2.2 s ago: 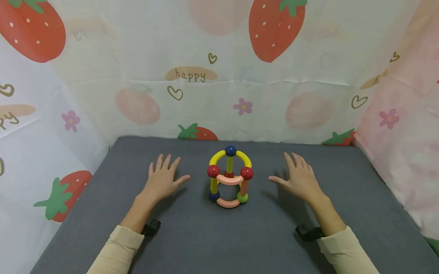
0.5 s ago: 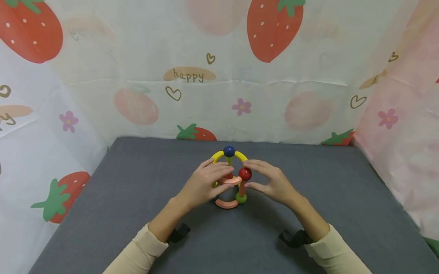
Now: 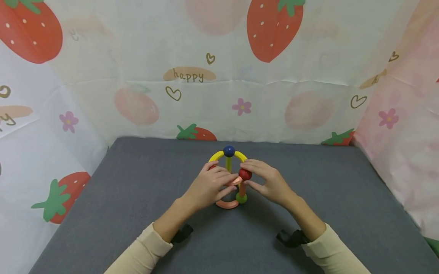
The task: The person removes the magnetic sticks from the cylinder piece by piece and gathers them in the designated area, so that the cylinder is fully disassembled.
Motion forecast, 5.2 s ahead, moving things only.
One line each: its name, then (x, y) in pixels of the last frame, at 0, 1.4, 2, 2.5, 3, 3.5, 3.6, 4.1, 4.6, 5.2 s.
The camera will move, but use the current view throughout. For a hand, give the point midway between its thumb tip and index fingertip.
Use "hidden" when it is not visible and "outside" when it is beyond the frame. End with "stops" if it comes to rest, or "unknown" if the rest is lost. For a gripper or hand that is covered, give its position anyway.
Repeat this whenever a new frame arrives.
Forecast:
pink curved magnetic stick: (232, 182) (220, 184) stops
left hand: (233, 181) (222, 174) (214, 170) stops
right hand: (239, 173) (238, 173) (238, 174) (238, 174) (238, 173) (236, 175) (235, 177) (221, 186) (214, 181) (212, 183)

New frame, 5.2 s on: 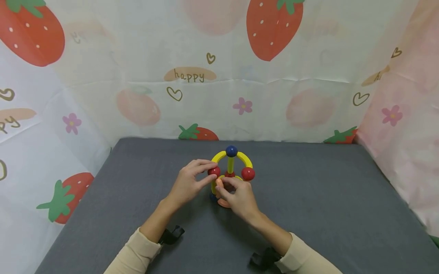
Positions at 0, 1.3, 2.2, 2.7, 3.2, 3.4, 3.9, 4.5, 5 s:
pink curved magnetic stick: (219, 183) (275, 159) (284, 155) (282, 158) (287, 159) stops
red magnetic ball: (214, 172) (214, 172) (214, 172) (214, 172) (214, 172) (214, 172) (214, 172) (213, 171) (222, 180)
yellow straight magnetic stick: (213, 187) (213, 187) (213, 187) (213, 187) (213, 187) (213, 187) (213, 187) (214, 185) (224, 193)
left hand: (214, 169) (213, 168) (213, 168) (213, 169) (212, 165) (211, 164) (209, 166) (215, 182) (224, 191)
right hand: (213, 183) (267, 159) (276, 155) (275, 155) (262, 158) (257, 164) (242, 180) (238, 187) (244, 183)

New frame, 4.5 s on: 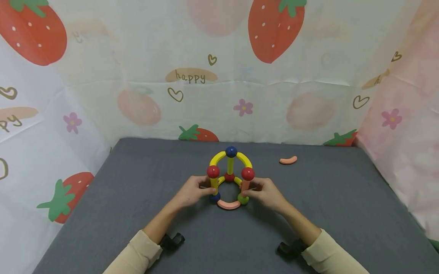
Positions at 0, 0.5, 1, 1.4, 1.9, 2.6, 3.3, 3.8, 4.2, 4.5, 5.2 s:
magnetic stick-and-ball cylinder frame: (230, 179) (235, 182) (239, 183) stops
red magnetic ball: (213, 172) (222, 182) (232, 186) stops
yellow straight magnetic stick: (214, 186) (224, 195) (233, 200) stops
yellow curved magnetic stick: (217, 158) (218, 166) (221, 174) stops
left hand: (215, 183) (224, 192) (231, 197) (232, 198) (231, 197) (228, 195) (215, 171) (218, 168) stops
right hand: (238, 188) (244, 185) (247, 182) (247, 181) (247, 180) (263, 169) (232, 180) (225, 183) stops

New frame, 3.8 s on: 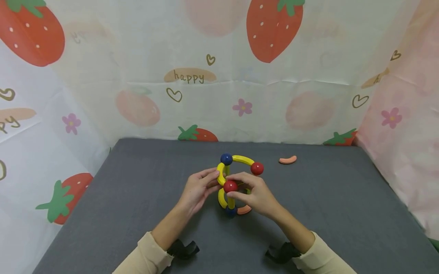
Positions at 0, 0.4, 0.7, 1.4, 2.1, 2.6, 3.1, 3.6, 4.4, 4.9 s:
left hand: (217, 168) (218, 168) (218, 168) (219, 168) (219, 168) (219, 169) (219, 170) (212, 176) (226, 190) (232, 191)

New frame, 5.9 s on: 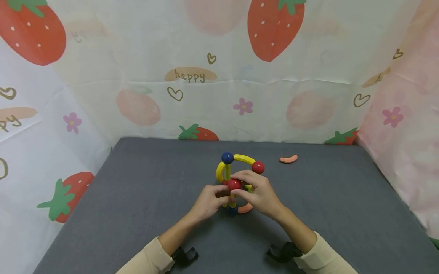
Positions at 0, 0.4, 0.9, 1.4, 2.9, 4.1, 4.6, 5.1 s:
red magnetic ball: (235, 185) (235, 183) (235, 180) (238, 178) (300, 148) (307, 160) stops
right hand: (227, 182) (230, 179) (230, 177) (232, 176) (290, 146) (296, 156) (299, 150) (282, 158)

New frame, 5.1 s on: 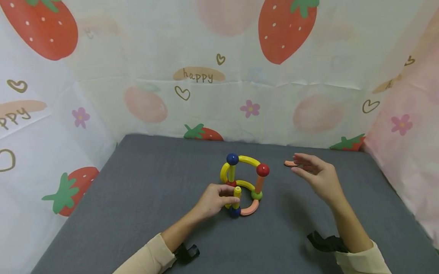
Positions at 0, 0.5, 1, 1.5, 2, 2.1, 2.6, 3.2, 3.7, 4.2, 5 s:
yellow straight magnetic stick: (237, 198) (237, 198) (237, 198) (237, 198) (237, 199) (237, 199) (238, 199) (239, 198) (240, 197) (251, 197) (285, 188)
left hand: (236, 192) (235, 193) (231, 192) (229, 196) (232, 204) (232, 205) (232, 205) (231, 205) (233, 205) stops
right hand: (286, 161) (262, 179) (239, 188) (231, 190) (232, 191) (232, 191) (233, 190) (233, 188) (234, 189) (244, 190) (275, 181)

